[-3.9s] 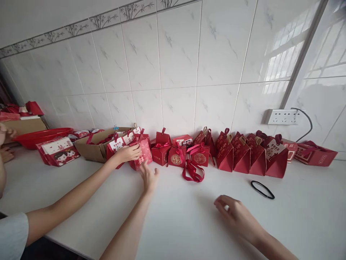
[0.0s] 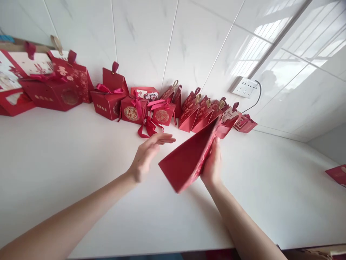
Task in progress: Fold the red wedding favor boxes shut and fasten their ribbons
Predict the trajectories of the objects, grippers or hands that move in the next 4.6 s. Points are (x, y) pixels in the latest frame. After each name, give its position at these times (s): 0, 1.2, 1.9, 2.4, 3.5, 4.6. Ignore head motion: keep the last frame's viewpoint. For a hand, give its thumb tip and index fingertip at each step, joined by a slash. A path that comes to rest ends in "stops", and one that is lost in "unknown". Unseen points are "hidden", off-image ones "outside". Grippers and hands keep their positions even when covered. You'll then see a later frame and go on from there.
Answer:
left hand: (161, 147)/(174, 138) (171, 155)/(187, 153) (176, 155)/(191, 153) (176, 153)/(190, 153) (179, 162)/(180, 159) (177, 158)/(177, 162)

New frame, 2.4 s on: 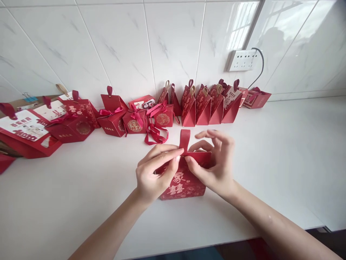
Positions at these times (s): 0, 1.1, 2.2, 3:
red floral triangular favor box with loop: (182, 177) (183, 178) (183, 178) (178, 134)
left hand: (176, 154)/(188, 151) (182, 161)/(181, 158) (180, 158)/(180, 162) (165, 138)/(163, 132)
right hand: (188, 157)/(200, 140) (187, 158)/(185, 162) (187, 158)/(188, 163) (190, 134)/(181, 136)

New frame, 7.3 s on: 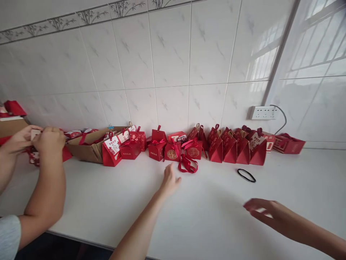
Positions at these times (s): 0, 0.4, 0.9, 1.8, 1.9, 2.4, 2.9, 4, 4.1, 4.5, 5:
square red favor box with ribbon bow: (130, 149) (130, 149) (146, 148) (189, 144) (200, 160) (204, 179) (208, 172) (218, 186) (218, 185) (219, 185) (221, 184)
left hand: (181, 173)/(178, 163) (138, 154)/(133, 152) unknown
right hand: (251, 213)/(246, 213) (209, 184)/(208, 189) (210, 185)/(208, 190) (210, 178)/(209, 173) (214, 176)/(215, 167) (214, 167)/(207, 169) (210, 174)/(211, 162) (227, 187)/(236, 197) (227, 185)/(235, 195) (224, 164)/(223, 173) (220, 171)/(222, 176)

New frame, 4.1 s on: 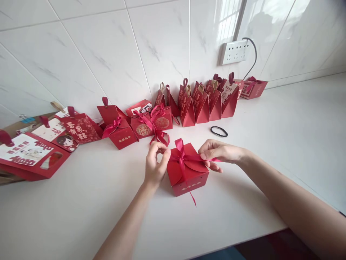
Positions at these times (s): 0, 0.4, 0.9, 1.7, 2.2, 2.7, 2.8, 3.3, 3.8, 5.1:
square red favor box with ribbon bow: (188, 170) (188, 170) (191, 169) (185, 163) (181, 160) (179, 163) (178, 163) (178, 164) (177, 166) (175, 164)
left hand: (169, 151)/(168, 153) (174, 157)/(178, 153) (173, 156)/(168, 161) (171, 152)/(165, 153) (166, 149)/(158, 150) (170, 160)/(156, 172) (169, 168)/(155, 176) (169, 150)/(168, 144) (169, 149)/(171, 150) (180, 155)/(176, 160)
right hand: (200, 160)/(210, 168) (193, 134)/(195, 144) (189, 145)/(193, 149) (196, 148)/(194, 144) (194, 142)/(197, 141) (189, 157)/(198, 162) (189, 155)/(194, 160) (184, 149)/(191, 157) (187, 161)/(204, 165) (177, 189)/(175, 193)

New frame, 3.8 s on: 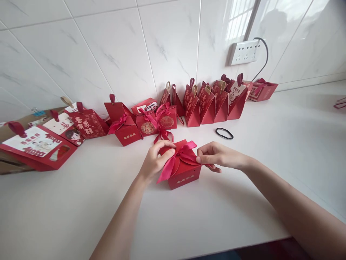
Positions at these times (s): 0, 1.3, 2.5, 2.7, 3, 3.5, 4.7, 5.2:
square red favor box with ribbon bow: (182, 165) (182, 165) (183, 166) (183, 166) (185, 167) (182, 166) (191, 167) (189, 170)
left hand: (174, 148)/(175, 149) (184, 154)/(180, 159) (181, 154)/(179, 156) (180, 149)/(179, 156) (183, 166)/(182, 153) (183, 170)/(183, 158) (175, 170)/(166, 180) (169, 157)/(165, 163)
right hand: (192, 161)/(208, 165) (181, 188)/(179, 192) (274, 99)/(242, 117) unknown

